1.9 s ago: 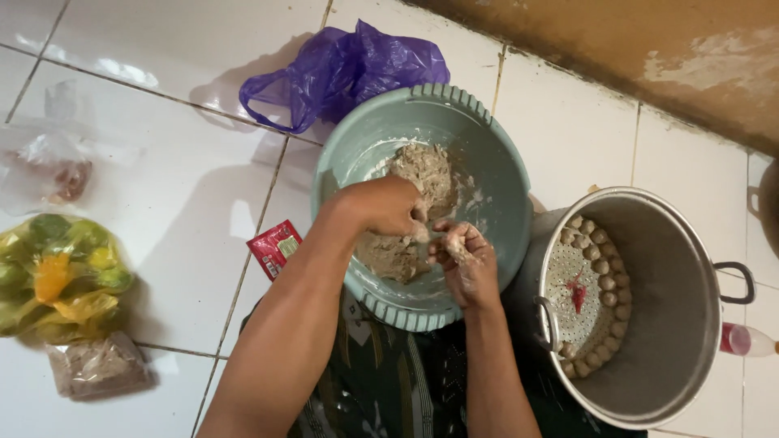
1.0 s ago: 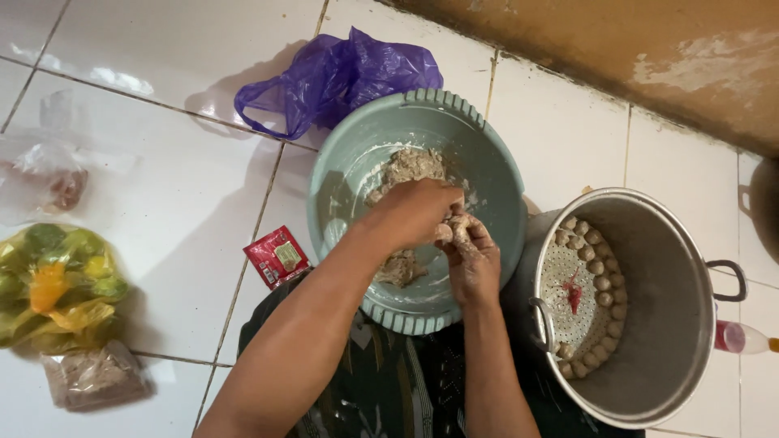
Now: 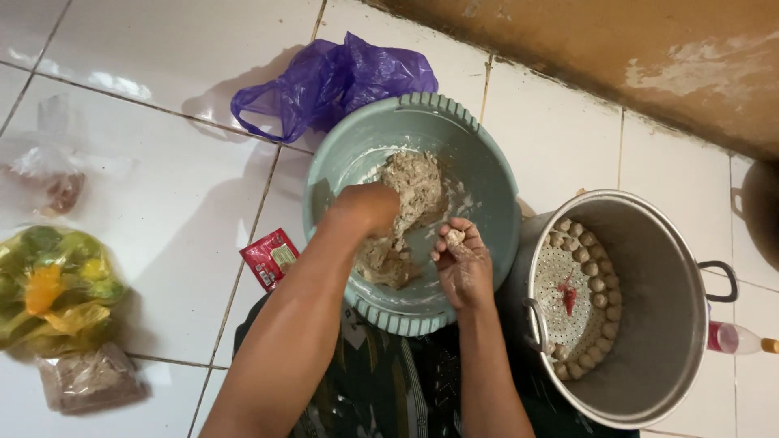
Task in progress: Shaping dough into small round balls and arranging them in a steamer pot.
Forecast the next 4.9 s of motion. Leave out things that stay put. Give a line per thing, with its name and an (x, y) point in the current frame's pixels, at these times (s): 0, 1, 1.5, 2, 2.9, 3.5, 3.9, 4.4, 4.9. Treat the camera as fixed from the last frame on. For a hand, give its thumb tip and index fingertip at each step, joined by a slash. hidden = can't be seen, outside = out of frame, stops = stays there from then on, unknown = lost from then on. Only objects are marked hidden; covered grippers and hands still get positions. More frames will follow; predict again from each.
left hand: (375, 232)/(377, 224) (369, 238)/(373, 230) (371, 236)/(374, 229) (381, 230)/(380, 219) (501, 193)/(462, 168) (560, 270)/(550, 191) (546, 267)/(561, 188) (516, 237)/(545, 177) (500, 242)/(531, 160)
right hand: (450, 235)/(454, 225) (474, 218)/(455, 237) (452, 220)/(442, 226) (485, 223)/(449, 219) (504, 233)/(470, 207) (544, 259)/(511, 211) (561, 264)/(533, 204) (543, 306)/(552, 185) (562, 281)/(531, 176)

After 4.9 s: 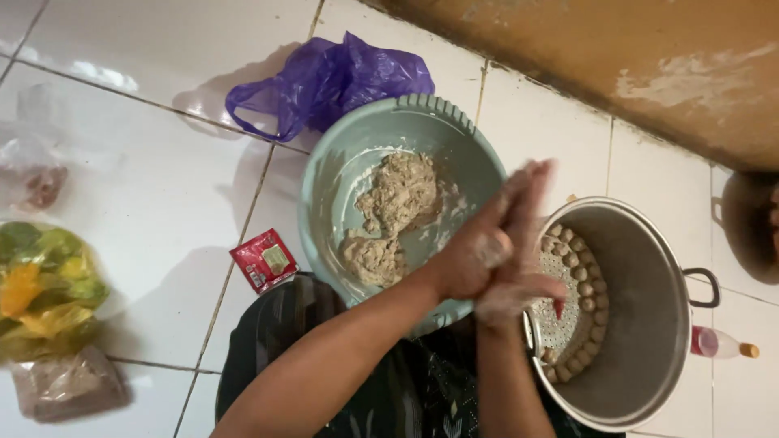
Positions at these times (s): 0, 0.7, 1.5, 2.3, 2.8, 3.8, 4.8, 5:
small beige dough ball: hidden (609, 303) (564, 317) hidden hidden hidden hidden hidden
left hand: (509, 251)/(538, 169) (393, 152)/(416, 114) (381, 143)/(408, 119) (346, 130)/(392, 119) (332, 128)/(383, 119) (314, 128)/(360, 112) (323, 128)/(366, 119) (322, 126)/(367, 117)
right hand: (568, 290)/(536, 185) (625, 320)/(620, 304) (559, 318)/(556, 309) (562, 332)/(563, 327) (564, 313)/(569, 317) (379, 275)/(395, 255) (383, 284)/(381, 273) (388, 275)/(389, 271)

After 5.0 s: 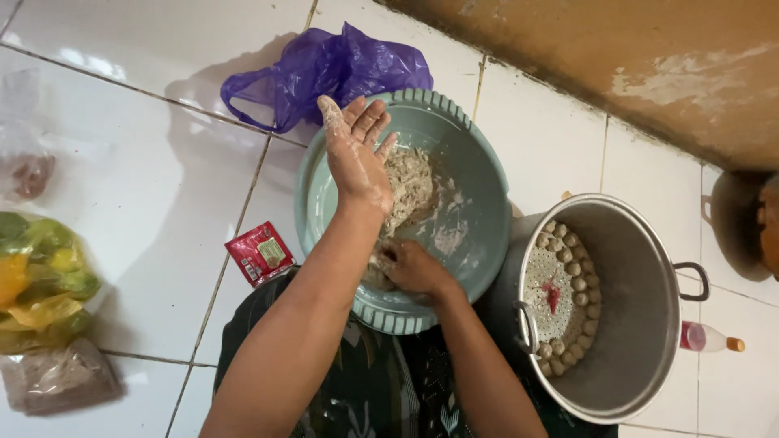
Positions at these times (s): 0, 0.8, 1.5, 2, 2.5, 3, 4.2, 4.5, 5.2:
small beige dough ball: hidden (451, 244) (451, 242) (458, 243) (454, 240) (462, 246) stops
left hand: (319, 108)/(363, 100) (464, 240)/(449, 224) (436, 239)/(442, 226) (426, 246)/(412, 231) (442, 253)/(449, 232) (425, 220)/(432, 220) (388, 239)/(387, 231) (387, 238)/(386, 233) (449, 224)/(413, 224)
right hand: (380, 264)/(381, 260) (442, 240)/(442, 232) (458, 233)/(456, 232) (462, 234)/(461, 224) (459, 235)/(467, 226) (475, 239)/(477, 227) (481, 226)/(466, 236) (491, 228)/(465, 250) (490, 229)/(452, 217)

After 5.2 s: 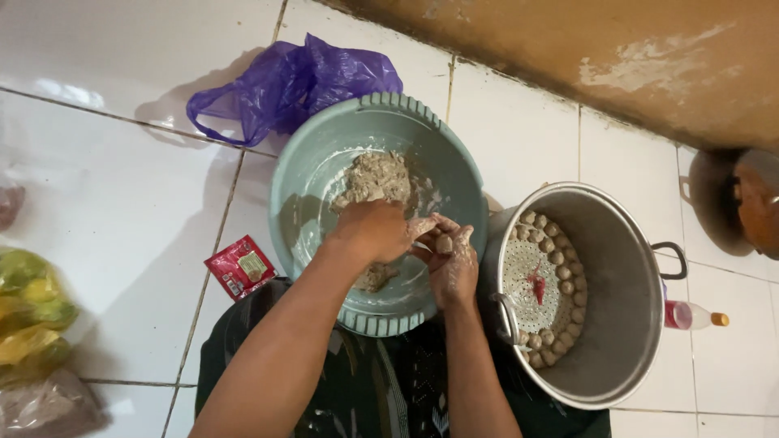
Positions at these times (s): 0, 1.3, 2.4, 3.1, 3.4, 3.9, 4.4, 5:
small beige dough ball: (444, 245) hidden (449, 271) (450, 273) (440, 271) (439, 271) (434, 272) hidden
left hand: (428, 224)/(395, 226) (432, 205)/(463, 154) (395, 145)/(394, 142) (388, 143)/(397, 145) (397, 150)/(402, 144) (407, 144)/(407, 149) (417, 149)/(416, 150) (423, 156)/(423, 157)
right hand: (471, 226)/(434, 216) (492, 335)/(485, 214) (452, 265)/(455, 250) (457, 271)/(454, 254) (444, 273)/(445, 256) (443, 273)/(443, 258) (441, 273)/(442, 258) (417, 277)/(416, 268)

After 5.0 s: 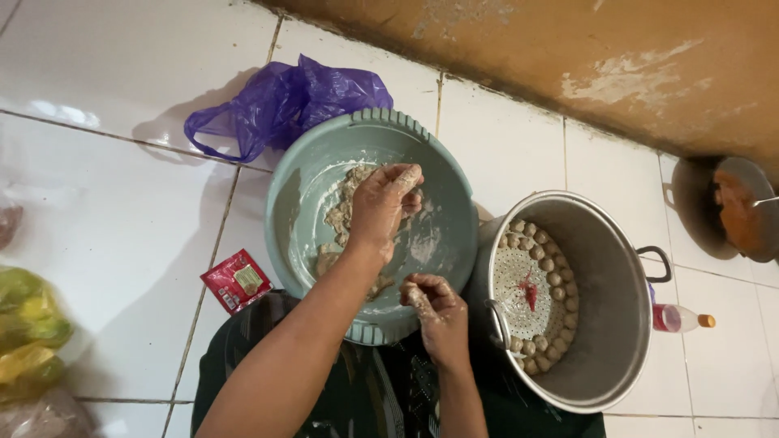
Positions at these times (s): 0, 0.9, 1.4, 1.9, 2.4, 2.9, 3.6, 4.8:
left hand: (413, 171)/(413, 171) (411, 167)/(409, 171) (412, 166)/(412, 170) (416, 173)/(419, 179) (408, 176)/(412, 180) (419, 181)/(421, 181) (431, 193)/(434, 185) (441, 197)/(432, 196)
right hand: (411, 289)/(411, 280) (403, 292)/(407, 277) (397, 294)/(399, 280) (388, 298)/(390, 285) (406, 287)/(404, 272) (435, 255)/(421, 255) (447, 260)/(433, 257) (443, 265)/(431, 259)

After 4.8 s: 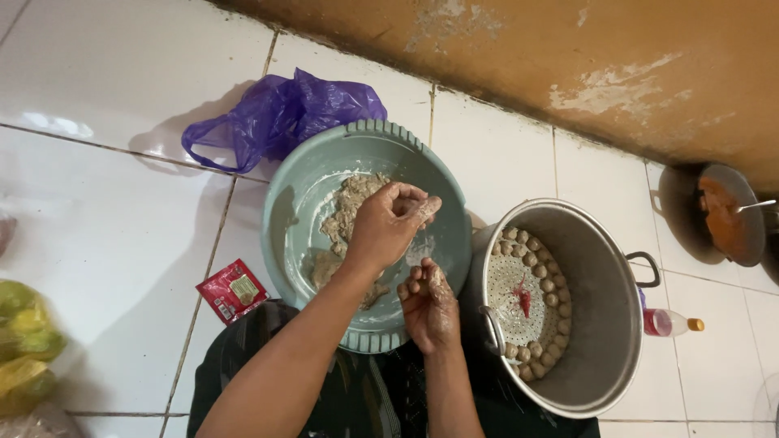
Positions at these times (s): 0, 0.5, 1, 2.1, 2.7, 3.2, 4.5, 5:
small beige dough ball: hidden hidden (426, 283) hidden (408, 285) (452, 191) hidden hidden
left hand: (435, 203)/(425, 202) (440, 199)/(438, 192) (441, 199)/(425, 175) (435, 243)/(443, 180) (385, 192)/(399, 155) (337, 172)/(355, 151) (326, 168)/(355, 155) (328, 171)/(357, 159)
right hand: (437, 271)/(426, 265) (455, 264)/(420, 251) (462, 273)/(430, 254) (461, 314)/(447, 227) (409, 289)/(413, 256) (453, 196)/(453, 171) (350, 305)/(356, 289) (344, 302)/(355, 286)

